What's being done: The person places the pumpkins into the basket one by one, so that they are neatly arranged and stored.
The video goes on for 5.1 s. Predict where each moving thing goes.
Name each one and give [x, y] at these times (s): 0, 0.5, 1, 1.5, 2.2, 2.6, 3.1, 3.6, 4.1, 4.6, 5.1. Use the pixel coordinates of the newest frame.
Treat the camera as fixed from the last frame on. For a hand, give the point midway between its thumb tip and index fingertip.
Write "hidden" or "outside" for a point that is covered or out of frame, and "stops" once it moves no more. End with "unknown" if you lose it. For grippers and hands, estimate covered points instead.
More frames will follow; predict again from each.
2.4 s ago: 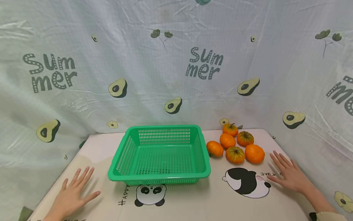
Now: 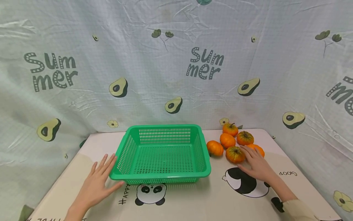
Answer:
small orange-green pumpkin: [235, 155] [235, 155] [235, 155] [235, 155] [235, 154] [235, 154] [235, 154] [234, 153] [229, 152] [221, 148] [214, 145]
left hand: [118, 169] [124, 161] stops
right hand: [236, 157] [235, 151] [233, 150] [231, 151] [230, 152] [231, 153] [230, 153] [230, 152] [224, 152] [217, 147] [208, 144]

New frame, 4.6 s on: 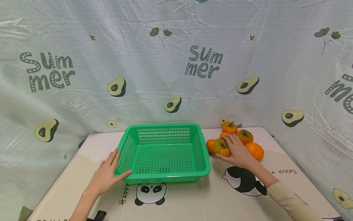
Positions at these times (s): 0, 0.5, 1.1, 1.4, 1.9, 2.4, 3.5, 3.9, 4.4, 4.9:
small orange-green pumpkin: [221, 147] [213, 144] [199, 136] [189, 129] [175, 116] [173, 118] [176, 132] [179, 137] [183, 145] [185, 146]
right hand: [216, 146] [208, 143] [193, 134] [183, 127] [170, 114] [170, 115] [172, 130] [174, 136] [178, 140] [179, 143]

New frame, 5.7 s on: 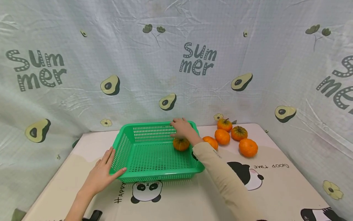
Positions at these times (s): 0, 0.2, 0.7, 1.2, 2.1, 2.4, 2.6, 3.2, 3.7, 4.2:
right hand: [168, 131] [167, 126] [172, 120] [180, 128] [205, 141] [209, 142] stops

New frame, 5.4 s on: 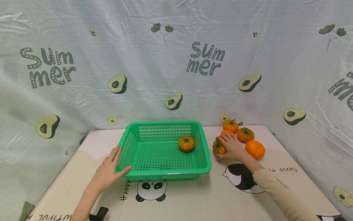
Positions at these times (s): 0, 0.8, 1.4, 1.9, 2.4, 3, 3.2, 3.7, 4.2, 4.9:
small orange-green pumpkin: [220, 146] [218, 143] [212, 143] [203, 145] [194, 150] [189, 154] [188, 155] [188, 158] stops
right hand: [213, 146] [213, 141] [206, 142] [197, 144] [187, 150] [182, 154] [182, 156] [182, 159] [182, 160] [181, 156]

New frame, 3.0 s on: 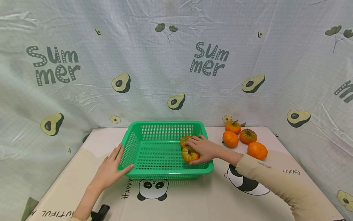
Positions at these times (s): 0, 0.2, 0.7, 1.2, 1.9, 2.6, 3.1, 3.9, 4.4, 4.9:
right hand: [184, 154] [184, 156] [184, 159] [184, 160] [183, 156] [190, 150] [196, 152] [217, 147] [225, 143] [226, 140]

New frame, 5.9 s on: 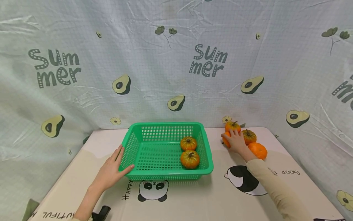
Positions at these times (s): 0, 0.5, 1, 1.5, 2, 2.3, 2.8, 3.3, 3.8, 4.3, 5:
small orange-green pumpkin: [230, 140] [232, 140] [236, 140] [237, 140] [236, 140] [237, 141] [235, 140] [230, 139] [223, 137] [216, 136] [208, 134]
right hand: [222, 143] [224, 141] [229, 140] [230, 140] [230, 141] [230, 141] [230, 139] [226, 138] [219, 135] [213, 134] [204, 133]

